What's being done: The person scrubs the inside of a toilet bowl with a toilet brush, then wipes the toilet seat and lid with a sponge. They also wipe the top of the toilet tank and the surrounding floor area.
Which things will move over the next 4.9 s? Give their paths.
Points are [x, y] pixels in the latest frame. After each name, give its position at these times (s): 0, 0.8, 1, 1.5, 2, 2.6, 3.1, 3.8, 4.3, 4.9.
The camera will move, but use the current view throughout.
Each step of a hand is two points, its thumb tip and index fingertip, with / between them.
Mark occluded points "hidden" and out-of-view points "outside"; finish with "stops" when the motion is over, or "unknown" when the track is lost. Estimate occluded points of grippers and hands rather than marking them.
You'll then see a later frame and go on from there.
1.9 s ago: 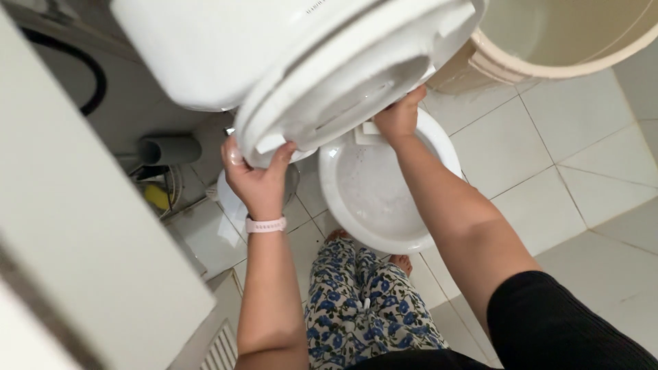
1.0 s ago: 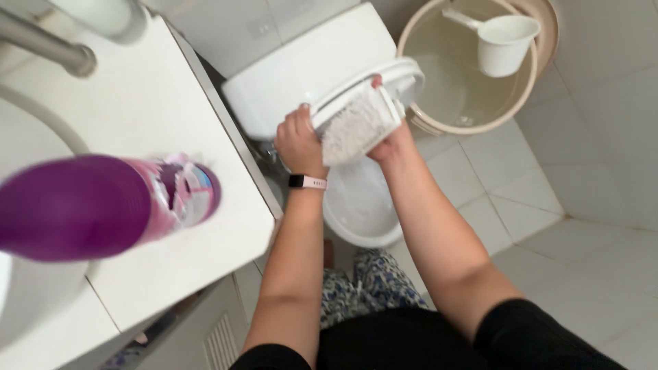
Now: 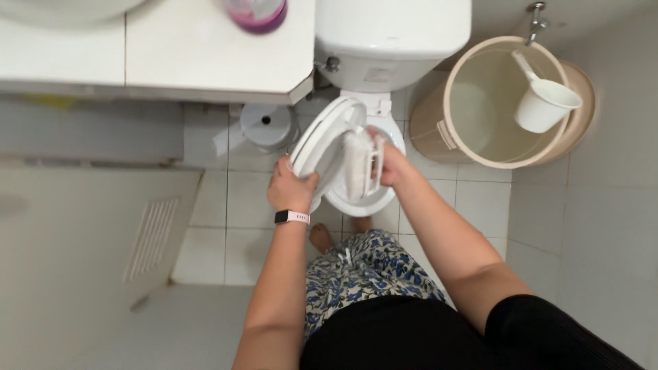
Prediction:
white toilet seat with lid: [327, 149] [318, 184] [327, 191] [314, 188] [314, 188] [313, 186] [306, 185] [305, 180] [299, 174] [304, 178]
white scrub brush: [363, 164] [483, 161] [490, 164] [442, 166] [400, 172] [412, 159] [378, 138] [338, 115] [344, 114] [392, 120]
left hand: [317, 176]/[293, 160] [317, 203]/[285, 202] [326, 210]/[294, 209] [319, 211]/[289, 215] [320, 208]/[291, 207] [313, 208]/[290, 180] [309, 210]/[288, 183] [310, 208]/[288, 184] [309, 208]/[288, 183] [314, 210]/[293, 187]
right hand: [371, 129]/[359, 146] [492, 140]/[488, 148] [501, 145]/[498, 151] [469, 136]/[450, 156] [396, 165]/[397, 158] [406, 163]/[408, 153] [376, 144]/[380, 131] [346, 125]/[343, 113] [353, 124]/[348, 119] [390, 118]/[398, 112]

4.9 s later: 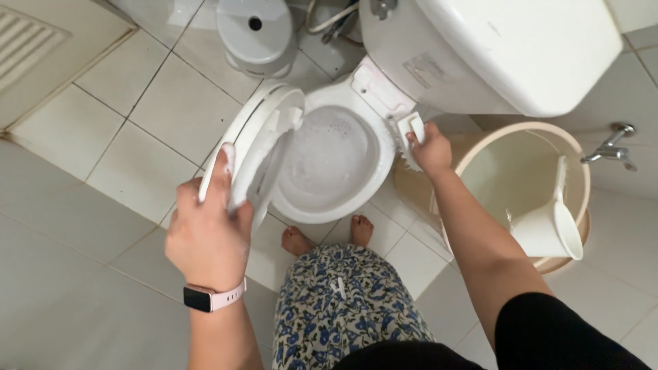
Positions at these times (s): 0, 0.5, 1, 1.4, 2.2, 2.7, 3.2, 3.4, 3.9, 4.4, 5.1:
white toilet seat with lid: [257, 149] [254, 141] [253, 139] [253, 145] [257, 147] [250, 144] [249, 137] [240, 136] [240, 136] [250, 145] [262, 159]
white scrub brush: [409, 138] [370, 66] [374, 64] [378, 86] [394, 110] [402, 113] [344, 64] [349, 92] [348, 90] [387, 136] [407, 134]
right hand: [409, 135]/[422, 133] [374, 71]/[385, 66] [381, 100]/[376, 63] [395, 105]/[386, 79] [409, 121]/[397, 102] [407, 115]/[406, 103] [340, 84]/[352, 68] [345, 104]/[357, 88] [346, 106]/[361, 92] [378, 149]/[393, 129] [401, 127]/[417, 124]

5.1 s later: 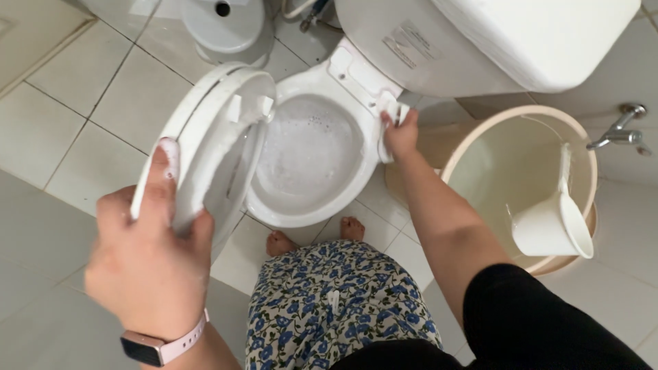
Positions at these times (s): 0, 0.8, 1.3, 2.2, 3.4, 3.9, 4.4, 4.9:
white toilet seat with lid: [211, 154] [222, 162] [217, 161] [227, 154] [228, 146] [230, 147] [219, 144] [207, 140]
white scrub brush: [391, 123] [385, 138] [388, 109] [398, 103] [390, 119] [356, 76] [367, 85] [371, 77]
left hand: [203, 219]/[166, 149] [209, 219]/[174, 150] [205, 220]/[167, 161] [211, 215]/[172, 155] [212, 221]/[182, 152] [216, 220]/[189, 149] [203, 219]/[185, 149] [197, 216]/[180, 150]
right hand: [384, 117]/[402, 113] [391, 117]/[401, 124] [400, 93]/[394, 102] [389, 109]/[407, 109] [387, 124]/[395, 113] [364, 80]/[376, 70] [372, 84]/[380, 73] [373, 87]/[379, 71]

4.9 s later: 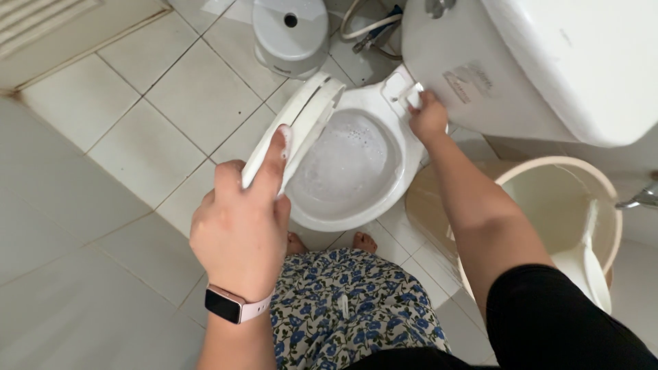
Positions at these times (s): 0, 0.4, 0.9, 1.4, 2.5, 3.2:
white scrub brush: [413, 98] [424, 112] [420, 117] [424, 116] [413, 107] [338, 155]
left hand: [271, 197]/[279, 133] [270, 198]/[279, 133] [267, 202]/[275, 139] [267, 205]/[273, 141] [277, 203]/[280, 141] [291, 194]/[261, 145]
right hand: [414, 107]/[422, 93] [427, 124]/[432, 109] [440, 116]/[451, 111] [431, 128]/[449, 121] [414, 115]/[426, 118] [322, 185]/[342, 167]

